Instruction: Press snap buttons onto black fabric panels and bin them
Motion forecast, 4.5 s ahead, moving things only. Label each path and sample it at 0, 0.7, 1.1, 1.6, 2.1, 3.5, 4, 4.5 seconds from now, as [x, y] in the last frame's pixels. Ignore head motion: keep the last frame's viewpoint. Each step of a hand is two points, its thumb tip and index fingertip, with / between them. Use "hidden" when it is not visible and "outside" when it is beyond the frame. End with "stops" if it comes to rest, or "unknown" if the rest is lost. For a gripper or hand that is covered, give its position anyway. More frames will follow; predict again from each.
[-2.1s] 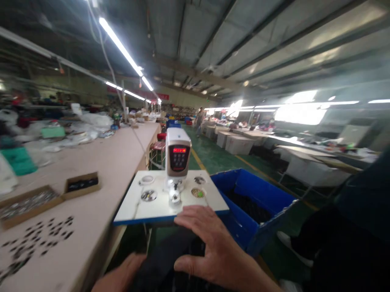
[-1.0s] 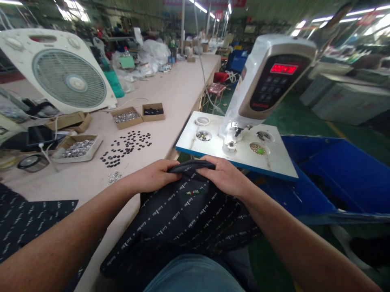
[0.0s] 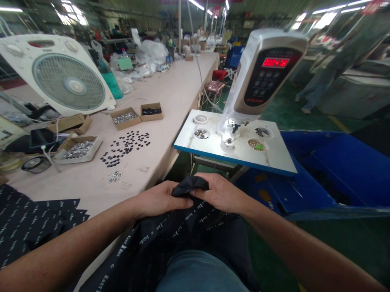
black printed fabric panel: [183, 223] [172, 218] [167, 213] [171, 219] [164, 216] [185, 186] hidden hidden
left hand: [191, 204]/[192, 205] [183, 196]/[185, 199] [180, 188]/[183, 189] [180, 207]/[184, 201] [176, 194]/[180, 196] [193, 202]/[192, 202] unknown
right hand: [191, 190]/[191, 190] [186, 190]/[183, 190] [188, 194]/[179, 185] [188, 197]/[176, 182] [184, 193]/[174, 183] [147, 148]/[150, 148] [151, 140]/[151, 142] [159, 143]/[158, 145]

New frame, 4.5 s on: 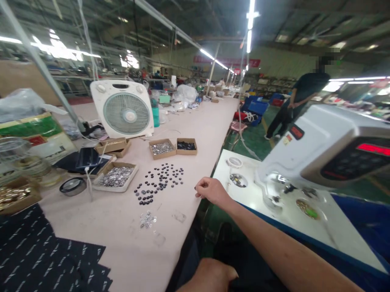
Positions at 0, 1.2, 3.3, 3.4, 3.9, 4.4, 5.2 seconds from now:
black snap button cap: [196, 188] outside hidden hidden hidden hidden hidden
right hand: [198, 189]/[197, 190] outside outside outside outside outside outside

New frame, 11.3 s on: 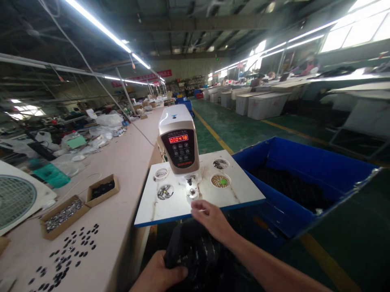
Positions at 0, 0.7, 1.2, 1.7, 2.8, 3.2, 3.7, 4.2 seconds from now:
black printed fabric panel: hidden [198, 249] [193, 223] [193, 215] [192, 213] [193, 214] [193, 213] [197, 222]
right hand: [192, 210]/[192, 203] [202, 223]/[207, 225] [194, 195]/[195, 201] [193, 186]/[197, 191] [194, 184]/[195, 184] [196, 184]/[195, 182] [196, 184]/[195, 180] [195, 191]/[196, 188]

